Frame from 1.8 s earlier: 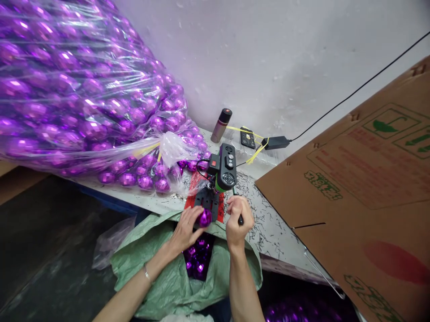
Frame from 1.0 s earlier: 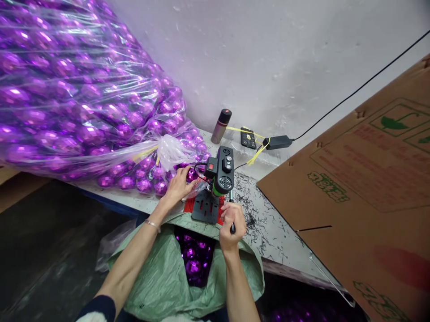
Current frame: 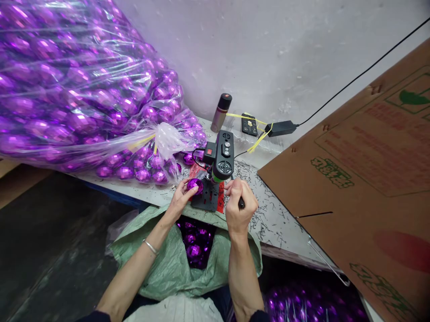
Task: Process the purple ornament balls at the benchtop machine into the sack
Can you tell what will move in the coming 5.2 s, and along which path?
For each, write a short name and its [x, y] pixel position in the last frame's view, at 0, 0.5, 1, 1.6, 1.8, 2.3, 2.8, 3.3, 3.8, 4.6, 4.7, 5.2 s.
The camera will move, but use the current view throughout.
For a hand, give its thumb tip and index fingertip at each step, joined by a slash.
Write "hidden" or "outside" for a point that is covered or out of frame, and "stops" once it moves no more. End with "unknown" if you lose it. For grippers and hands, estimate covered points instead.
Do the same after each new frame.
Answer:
shiny purple ornament ball: [194, 188] [205, 188] [209, 190] [208, 188] [205, 185] [210, 187] [209, 188] [208, 189] [207, 189] [203, 195] [202, 201] hidden
black-handled drill press lever: [240, 199] [239, 202] [238, 205] [237, 205] [237, 205] [238, 206] [228, 210] [228, 210] [228, 211] [239, 204] [234, 208] [231, 208]
left hand: [198, 186]/[194, 178] [210, 196]/[204, 182] [212, 199]/[207, 184] [212, 198]/[208, 182] [208, 193]/[204, 179] [213, 198]/[210, 182] [212, 198]/[209, 182] [212, 198]/[210, 182] [212, 198]/[209, 182] [210, 207]/[208, 190] [209, 219]/[206, 195] [196, 163]/[188, 163]
right hand: [235, 183]/[226, 196] [234, 187]/[225, 200] [234, 189]/[224, 200] [232, 190]/[223, 200] [232, 191]/[223, 201] [233, 192]/[223, 201] [226, 201]/[216, 206] [226, 203]/[216, 207] [227, 205]/[217, 209] [236, 191]/[226, 203] [232, 195]/[222, 206] [229, 197]/[220, 208]

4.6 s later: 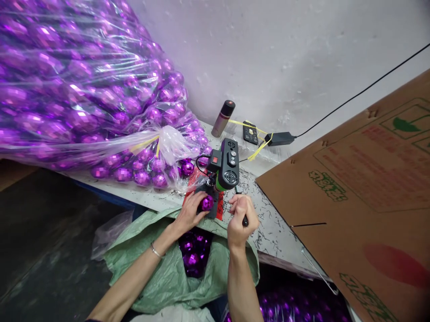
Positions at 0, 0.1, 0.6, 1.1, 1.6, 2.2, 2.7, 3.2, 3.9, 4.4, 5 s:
shiny purple ornament ball: [187, 168] [187, 168] [187, 167] [190, 187] [205, 193] [208, 197] [208, 197] [209, 197] [205, 230] hidden hidden
black-handled drill press lever: [244, 216] [239, 219] [235, 219] [246, 211] [244, 215] [235, 219] [230, 220] [229, 219] [239, 218] [236, 219] [243, 214]
left hand: [209, 214]/[208, 196] [208, 226]/[206, 202] [196, 168]/[189, 167] [187, 186]/[187, 179] [207, 199]/[202, 187] [210, 204]/[206, 189] [209, 204]/[205, 190] [210, 204]/[206, 189] [205, 240]/[201, 210] unknown
right hand: [242, 201]/[231, 214] [237, 205]/[226, 216] [234, 207]/[223, 218] [243, 196]/[232, 211] [240, 199]/[231, 212] [232, 208]/[222, 215] [227, 215]/[219, 217] [228, 215]/[218, 217] [235, 203]/[226, 214] [233, 206]/[224, 216] [239, 200]/[229, 210]

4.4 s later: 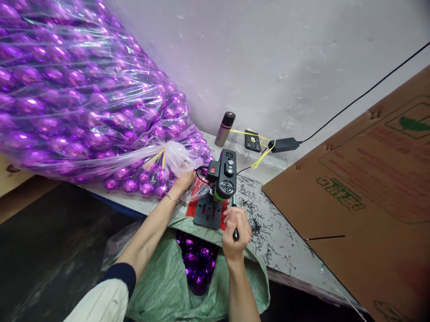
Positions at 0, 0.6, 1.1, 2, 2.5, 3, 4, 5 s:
shiny purple ornament ball: hidden [195, 200] [210, 205] [213, 205] [212, 205] [211, 207] [184, 267] hidden
right hand: [232, 215]/[224, 225] [237, 208]/[228, 219] [236, 209]/[228, 221] [229, 220]/[220, 226] [229, 224]/[219, 227] [228, 224]/[218, 227] [233, 215]/[223, 224] [232, 215]/[223, 225]

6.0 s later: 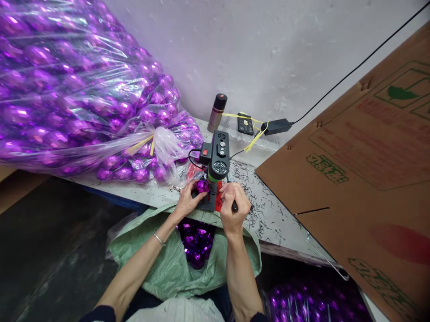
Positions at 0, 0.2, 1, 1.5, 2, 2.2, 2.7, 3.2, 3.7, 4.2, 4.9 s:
shiny purple ornament ball: [202, 187] [204, 188] [208, 191] [208, 191] [209, 191] [209, 189] [202, 214] hidden hidden hidden hidden
shiny purple ornament ball: hidden hidden hidden hidden hidden hidden hidden hidden [182, 181] [202, 190] [205, 190]
black-handled drill press lever: [234, 201] [233, 202] [224, 209] [225, 209] [225, 210] [222, 209] [230, 207] [227, 208] [232, 203] stops
left hand: [206, 192]/[201, 181] [208, 194]/[204, 181] [209, 198]/[204, 185] [210, 198]/[204, 185] [209, 197]/[205, 185] [209, 198]/[205, 185] [206, 223]/[202, 198] [190, 162]/[191, 162] [181, 176]/[184, 174] [208, 197]/[202, 183] [209, 197]/[205, 181]
right hand: [230, 188]/[222, 201] [230, 188]/[221, 201] [223, 200]/[214, 206] [223, 203]/[215, 207] [223, 205]/[214, 208] [222, 204]/[213, 209] [228, 194]/[219, 205] [225, 196]/[217, 206] [228, 191]/[220, 202] stops

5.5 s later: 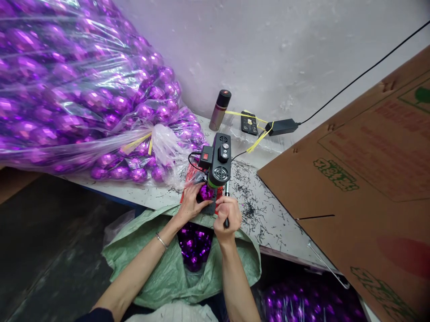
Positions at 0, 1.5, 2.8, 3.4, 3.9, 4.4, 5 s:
shiny purple ornament ball: hidden hidden hidden [178, 185] [185, 191] [202, 193] [206, 188]
black-handled drill press lever: [226, 216] [223, 217] [228, 214] [236, 209] [236, 209] [235, 210] [235, 212]
right hand: [225, 206]/[215, 212] [223, 207]/[214, 214] [226, 202]/[216, 213] [231, 194]/[222, 206] [232, 194]/[223, 208] [231, 196]/[221, 208] [230, 197]/[220, 204]

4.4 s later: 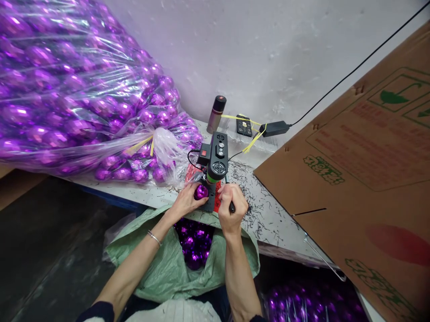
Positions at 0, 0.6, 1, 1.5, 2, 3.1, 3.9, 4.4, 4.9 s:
black-handled drill press lever: [231, 202] [231, 203] [230, 203] [230, 205] [224, 207] [223, 209] [223, 209] [227, 208] [222, 210]
right hand: [227, 189]/[219, 200] [226, 190]/[217, 197] [226, 190]/[218, 199] [226, 192]/[217, 201] [222, 198]/[213, 205] [221, 203]/[212, 207] [221, 204]/[213, 207] [226, 197]/[216, 206] [221, 203]/[212, 207]

